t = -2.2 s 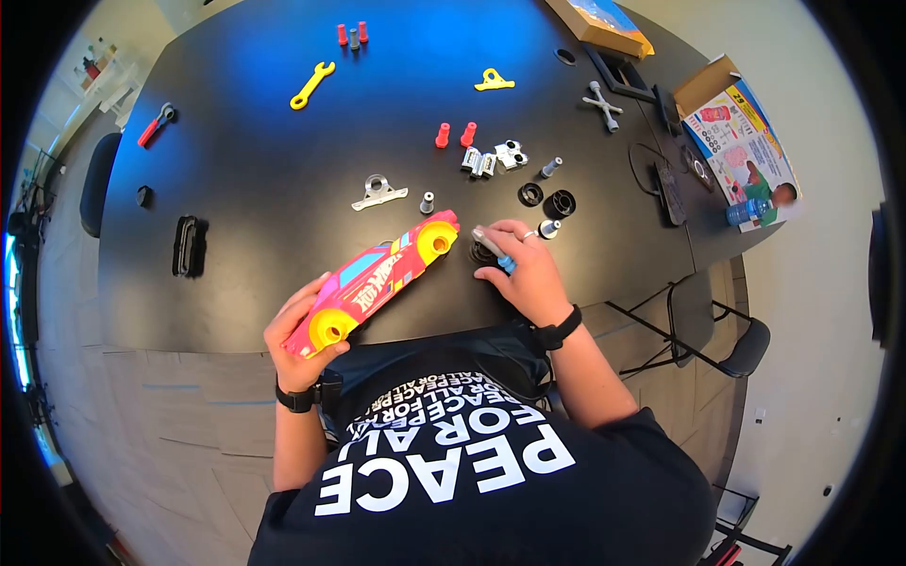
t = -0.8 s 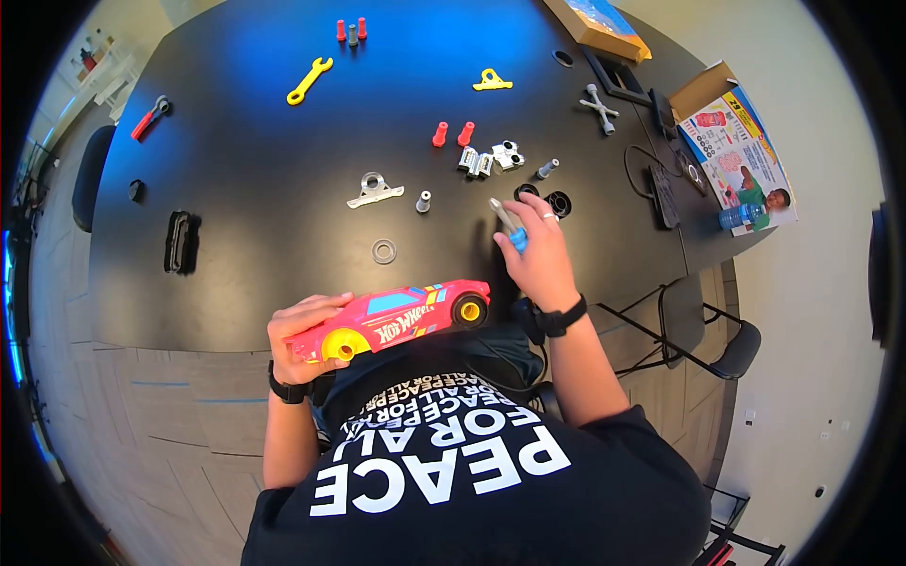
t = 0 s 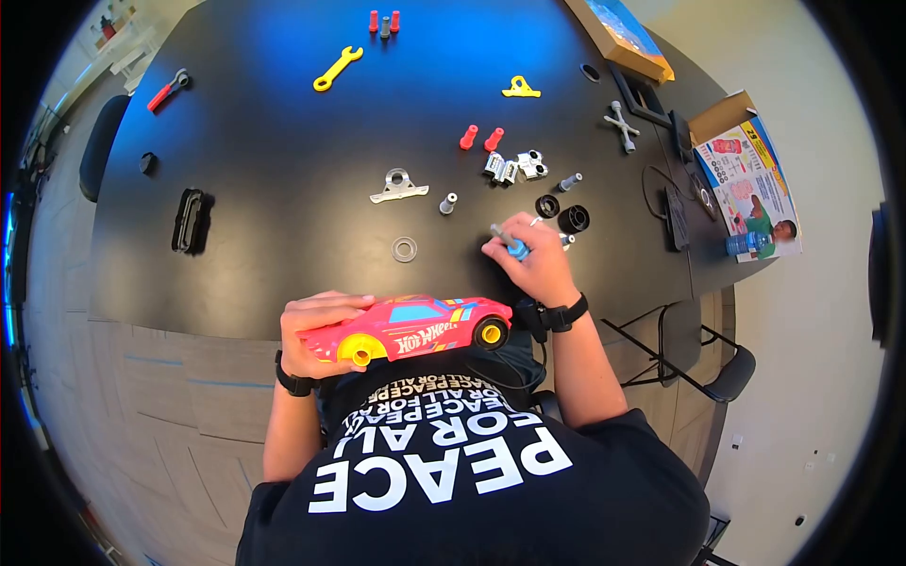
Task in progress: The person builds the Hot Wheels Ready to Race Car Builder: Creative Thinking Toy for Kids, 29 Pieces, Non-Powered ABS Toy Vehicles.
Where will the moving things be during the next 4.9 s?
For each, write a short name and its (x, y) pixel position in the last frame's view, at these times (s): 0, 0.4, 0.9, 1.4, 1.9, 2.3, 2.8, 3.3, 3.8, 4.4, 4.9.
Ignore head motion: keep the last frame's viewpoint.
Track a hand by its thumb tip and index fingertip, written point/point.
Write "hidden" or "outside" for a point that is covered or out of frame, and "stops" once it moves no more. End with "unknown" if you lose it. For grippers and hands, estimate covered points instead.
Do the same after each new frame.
red Hot Wheels toy car body: (406, 328) (405, 332) (405, 329) (403, 308) (402, 304) (401, 306) (399, 306) (399, 307) (399, 304) (403, 303) (403, 295)
blue-handled toy screwdriver: (511, 243) (454, 264) (442, 261) (569, 260) (542, 279) (512, 275) (499, 275) (511, 300) (518, 287) (480, 212) (553, 265)
black toy wheel: (490, 334) (489, 336) (488, 331) (482, 295) (478, 290) (477, 292) (476, 293) (477, 294) (479, 290) (482, 290) (477, 273)
gray wheel rim ring: (405, 249) (405, 249) (433, 252) (524, 273) (507, 291) (494, 291) (485, 294) (483, 293) (485, 290) (483, 290) (479, 273)
gray toy bolt: (449, 204) (449, 204) (449, 204) (449, 204) (449, 204) (449, 204) (449, 204) (449, 204) (449, 204) (461, 196) (506, 276)
left hand: (365, 366)/(360, 308) (361, 364)/(359, 309) (361, 363)/(358, 308) (364, 348)/(352, 295) (362, 347)/(349, 292) (361, 346)/(347, 290) (361, 346)/(349, 291) (363, 346)/(350, 291) (364, 344)/(350, 289) (364, 348)/(350, 289) (372, 344)/(349, 289)
right hand: (488, 244)/(497, 239) (444, 270)/(433, 254) (444, 264)/(427, 243) (525, 270)/(529, 252) (511, 287)/(514, 268) (496, 285)/(503, 269) (490, 286)/(497, 270) (489, 313)/(477, 278) (484, 312)/(478, 266) (468, 227)/(456, 198) (525, 270)/(508, 262)

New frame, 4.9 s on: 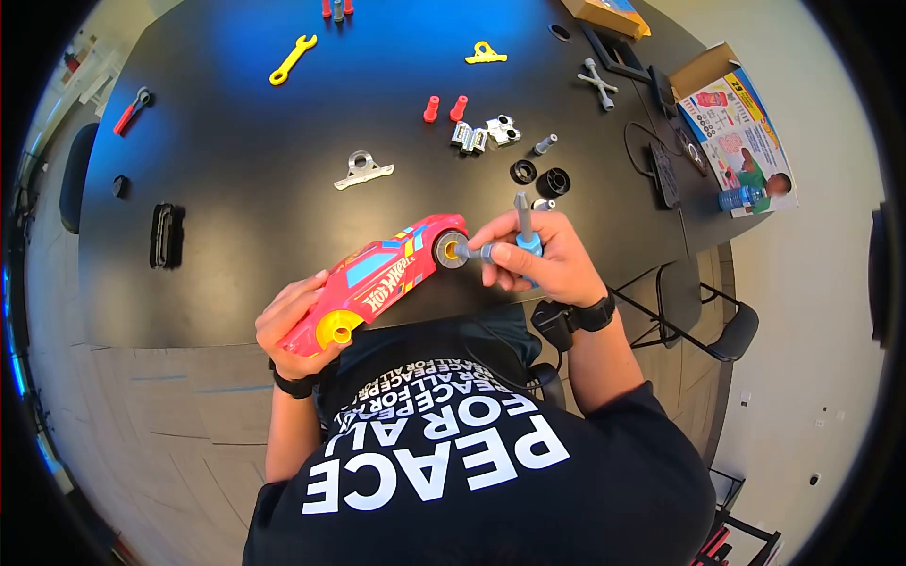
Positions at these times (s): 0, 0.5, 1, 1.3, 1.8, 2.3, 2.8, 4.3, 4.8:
red Hot Wheels toy car body: (375, 282) (383, 284) (369, 272) (373, 271) (378, 279) (385, 280) (390, 282) (383, 273) (377, 263)
blue-handled toy screwdriver: (527, 235) (518, 241) (517, 248) (500, 254) (501, 253) (500, 261) (503, 264) (596, 205) (602, 187)
black toy wheel: (450, 250) (456, 254) (434, 225) (440, 230) (445, 239) hidden hidden (453, 238) (447, 211)
gray wheel rim ring: (452, 250) (459, 254) (437, 225) (443, 230) hidden hidden hidden (456, 238) (450, 211)
gray toy bolt: (474, 252) (468, 258) (444, 227) (450, 233) (454, 238) (458, 242) (462, 246) (461, 238) (452, 212)
black toy wheel: (553, 183) (553, 183) (553, 183) (553, 183) (553, 183) (553, 183) (553, 183) (553, 183) (587, 180)
left hand: (349, 335)/(319, 282) (357, 332)/(330, 293) (354, 328)/(327, 297) (357, 329)/(343, 298) (362, 336)/(360, 307) (363, 336)/(363, 307) (362, 337)/(367, 308) (361, 332)/(348, 297) (366, 320)/(334, 278)
right hand: (495, 242)/(477, 236) (477, 261)/(466, 245) (510, 266)/(510, 223) (509, 271)/(502, 234) (499, 254)/(505, 232) (497, 257)/(504, 230) (497, 258)/(504, 231) (577, 209)/(580, 188) (571, 196)/(574, 159)

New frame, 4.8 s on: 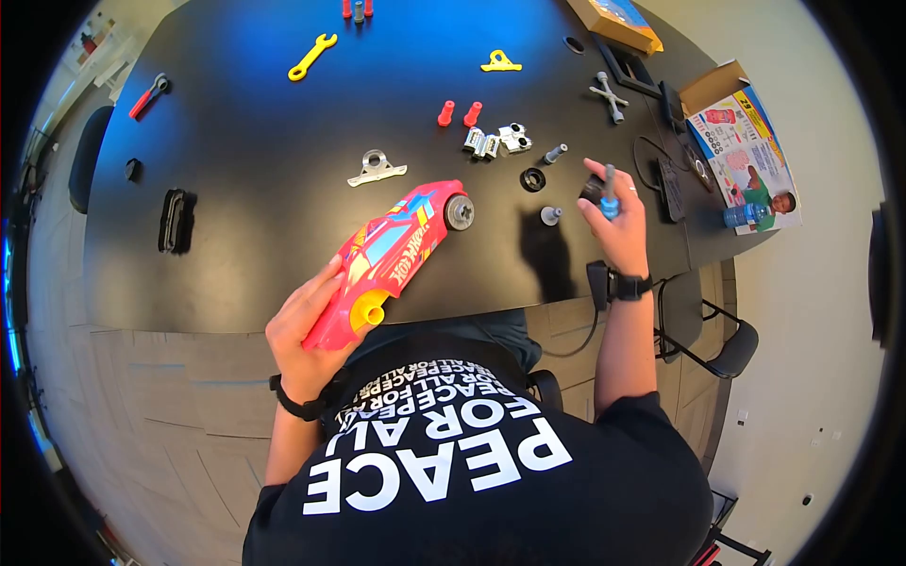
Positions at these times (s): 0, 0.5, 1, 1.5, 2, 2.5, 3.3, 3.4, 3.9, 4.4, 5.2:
red Hot Wheels toy car body: (386, 259) (405, 238) (399, 250) (385, 256) (387, 252) (377, 247) (387, 246) (388, 247) (390, 244) (375, 243) (388, 243)
blue-handled toy screwdriver: (609, 197) (448, 298) (525, 210) (504, 191) (543, 227) (461, 234) (424, 289) (421, 290) (414, 296) (575, 236) (573, 214)
black toy wheel: (457, 212) (470, 185) (463, 193) (447, 195) (453, 194) (445, 187) (457, 191) (460, 193) (457, 190) (435, 183) (447, 184)
gray wheel rim ring: (460, 212) (472, 185) (465, 193) (448, 195) (454, 194) (447, 187) (459, 191) (461, 192) (459, 190) (436, 183) (449, 184)
gray toy bolt: (463, 212) (476, 182) (469, 191) (452, 193) (458, 191) (451, 183) (464, 187) (466, 189) (462, 186) (440, 180) (453, 181)
black toy wheel: (595, 190) (399, 286) (381, 296) (367, 303) (372, 300) (374, 292) (381, 296) (382, 297) (377, 294) (357, 293) (380, 294)
black wheel rim ring: (532, 180) (532, 180) (524, 195) (514, 213) (502, 234) (406, 270) (380, 298) (381, 299) (375, 296) (359, 294) (381, 294)
gray toy bolt: (555, 153) (555, 153) (555, 153) (555, 153) (555, 153) (555, 153) (555, 153) (555, 153) (555, 153) (555, 153) (530, 215)
left hand: (372, 314)/(344, 270) (393, 298)/(362, 252) (402, 323)/(353, 262) (386, 324)/(336, 269) (388, 319)/(343, 265) (388, 314)/(342, 261) (395, 313)/(351, 261) (394, 312)/(351, 261) (391, 313)/(349, 260) (378, 315)/(328, 259) (387, 311)/(343, 260)
right hand: (579, 205)/(583, 168) (409, 317)/(395, 259) (506, 207)/(513, 175) (500, 200)/(502, 180) (505, 224)/(499, 206) (408, 252)/(400, 242) (388, 309)/(392, 277) (388, 318)/(389, 279) (383, 314)/(379, 271) (552, 230)/(562, 210) (532, 216)/(514, 193)

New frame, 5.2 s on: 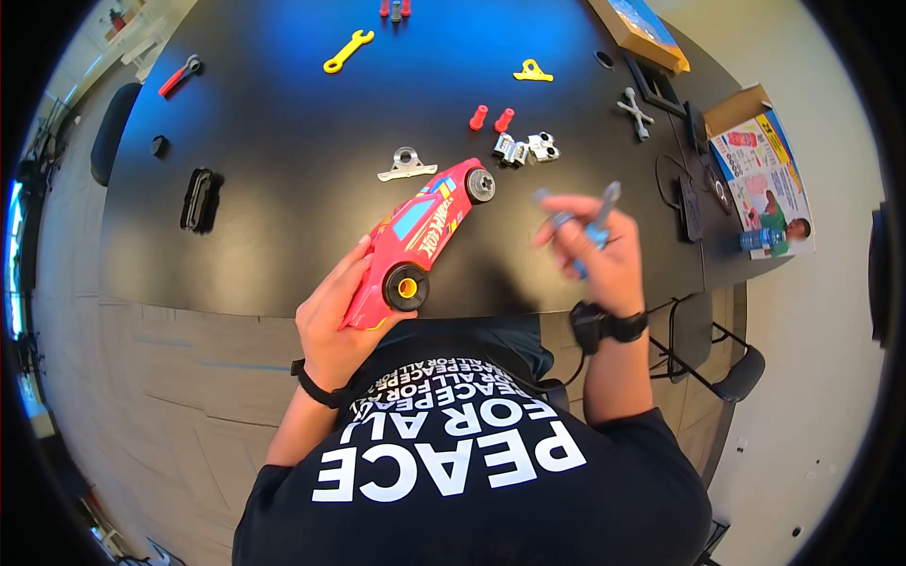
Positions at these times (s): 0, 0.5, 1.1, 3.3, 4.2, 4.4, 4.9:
red Hot Wheels toy car body: (418, 238) (424, 238) (408, 237) hidden (437, 246) (439, 247) (446, 247)
blue-handled toy screwdriver: (599, 224) (489, 275) (500, 308) (487, 321) (483, 331) (487, 329) (485, 340)
black toy wheel: (480, 185) (486, 192) (464, 197) hidden hidden hidden hidden
gray wheel rim ring: (481, 185) (489, 192) (467, 197) hidden hidden hidden hidden
gray toy bolt: (486, 183) (494, 191) (472, 197) hidden (501, 218) (503, 218) (510, 223)
black toy wheel: (406, 287) (425, 291) (421, 295) hidden hidden hidden hidden
black wheel rim ring: (408, 287) (428, 293) (424, 297) hidden hidden hidden hidden
gray toy bolt: (558, 221) (436, 294) (431, 300) (449, 303) (454, 310) stops
left hand: (411, 305)/(372, 250) (414, 304)/(387, 254) (381, 298)/(381, 257) unknown
right hand: (559, 222)/(544, 199) (454, 284)/(457, 261) (505, 324)/(499, 286) (484, 315)/(480, 311) (467, 329)/(459, 330) (470, 338)/(465, 318) (472, 323)/(452, 330)

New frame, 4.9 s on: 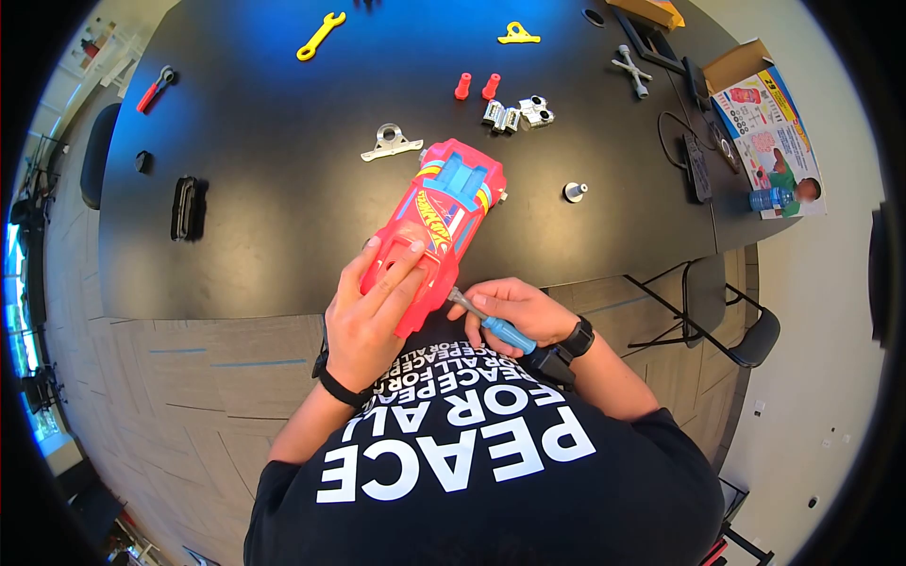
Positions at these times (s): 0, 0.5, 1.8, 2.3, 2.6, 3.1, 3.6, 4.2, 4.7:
red Hot Wheels toy car body: (437, 226) (439, 228) (443, 223) (427, 215) (418, 211) (384, 241) (394, 241) (394, 235) (399, 229)
blue-handled toy screwdriver: (488, 321) (490, 315) (507, 301) (585, 199) (511, 126) (525, 174) (472, 234) (522, 116) (529, 150)
black toy wheel: hidden hidden hidden (501, 221) (497, 224) (444, 290) hidden hidden hidden
gray toy bolt: (504, 195) (507, 197) (514, 201) (504, 224) (500, 227) (446, 293) (462, 288) (464, 280) (472, 268)
black toy wheel: hidden hidden hidden (407, 277) (396, 273) (336, 286) hidden hidden hidden
gray toy bolt: (454, 294) (459, 296) (451, 287) (411, 278) (400, 274) (336, 288) hidden hidden hidden
chrome toy engine with pipes: (501, 117) (501, 117) (501, 117) (501, 117) (495, 117) (506, 178) (447, 241) (452, 230) (457, 219)
chrome toy engine with two holes: (535, 110) (535, 110) (535, 110) (535, 110) (535, 110) (535, 110) (535, 110) (533, 107) (518, 153)
left hand: (409, 294)/(419, 263) (411, 296)/(422, 266) (408, 285)/(426, 255) (336, 264)/(367, 227) (352, 263)/(349, 218) (319, 254)/(312, 222) (364, 268)/(327, 217) (365, 264)/(327, 217) (375, 258)/(335, 215)
right hand: (472, 305)/(453, 313) (479, 317)/(466, 297) (502, 302)/(497, 295) (563, 196)/(568, 177) (507, 135)/(506, 107) (510, 182)/(518, 167) (457, 246)/(463, 225) (525, 132)/(522, 100) (517, 161)/(530, 141)

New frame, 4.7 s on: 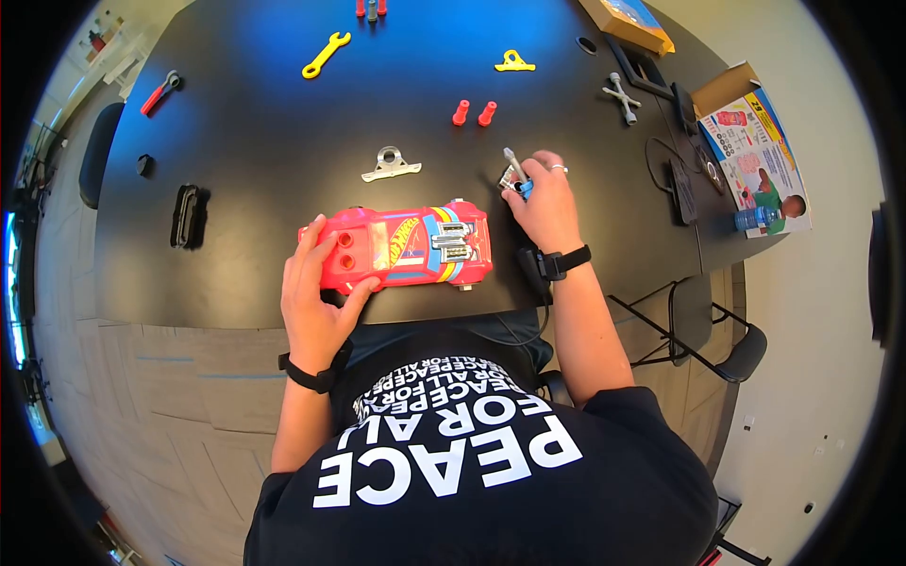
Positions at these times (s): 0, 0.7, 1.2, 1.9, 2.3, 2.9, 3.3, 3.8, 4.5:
red Hot Wheels toy car body: (398, 248) (424, 250) (413, 254) (412, 255) (421, 252) (397, 264) (393, 264) (412, 254) (398, 264)
blue-handled toy screwdriver: (521, 175) (376, 247) (377, 255) (450, 229) (456, 133) (409, 198) (407, 235) (479, 135) (429, 237)
gray toy bolt: (466, 287) hidden hidden hidden (488, 286) (488, 287) (488, 287) (487, 287) hidden
chrome toy engine with pipes: (453, 241) (482, 242) (474, 243) (472, 243) (472, 243) (470, 243) (469, 244) (467, 245) hidden
chrome toy engine with two holes: (511, 178) (371, 262) (357, 259) (377, 257) (373, 260) (353, 268) (361, 271) stops
red toy bolt: (460, 112) (460, 112) (460, 112) (460, 112) (463, 105) (384, 229) (372, 265) (370, 271) (371, 273)
red toy bolt: (487, 113) (487, 113) (487, 113) (487, 113) (487, 113) (487, 113) (487, 113) (490, 110) (386, 249)
left hand: (373, 275)/(337, 232) (394, 283)/(344, 224) (370, 275)/(348, 236) (366, 250)/(377, 230) (369, 280)/(369, 236) (364, 272)/(339, 227) (375, 262)/(363, 240) (346, 236)/(342, 216) (355, 261)/(360, 223)
right hand: (510, 186)/(523, 167) (382, 274)/(364, 226) (352, 269)/(363, 230) (419, 233)/(426, 223) (446, 148)/(446, 113) (382, 221)/(379, 207) (380, 252)/(362, 241) (472, 147)/(470, 113) (399, 243)/(385, 247)

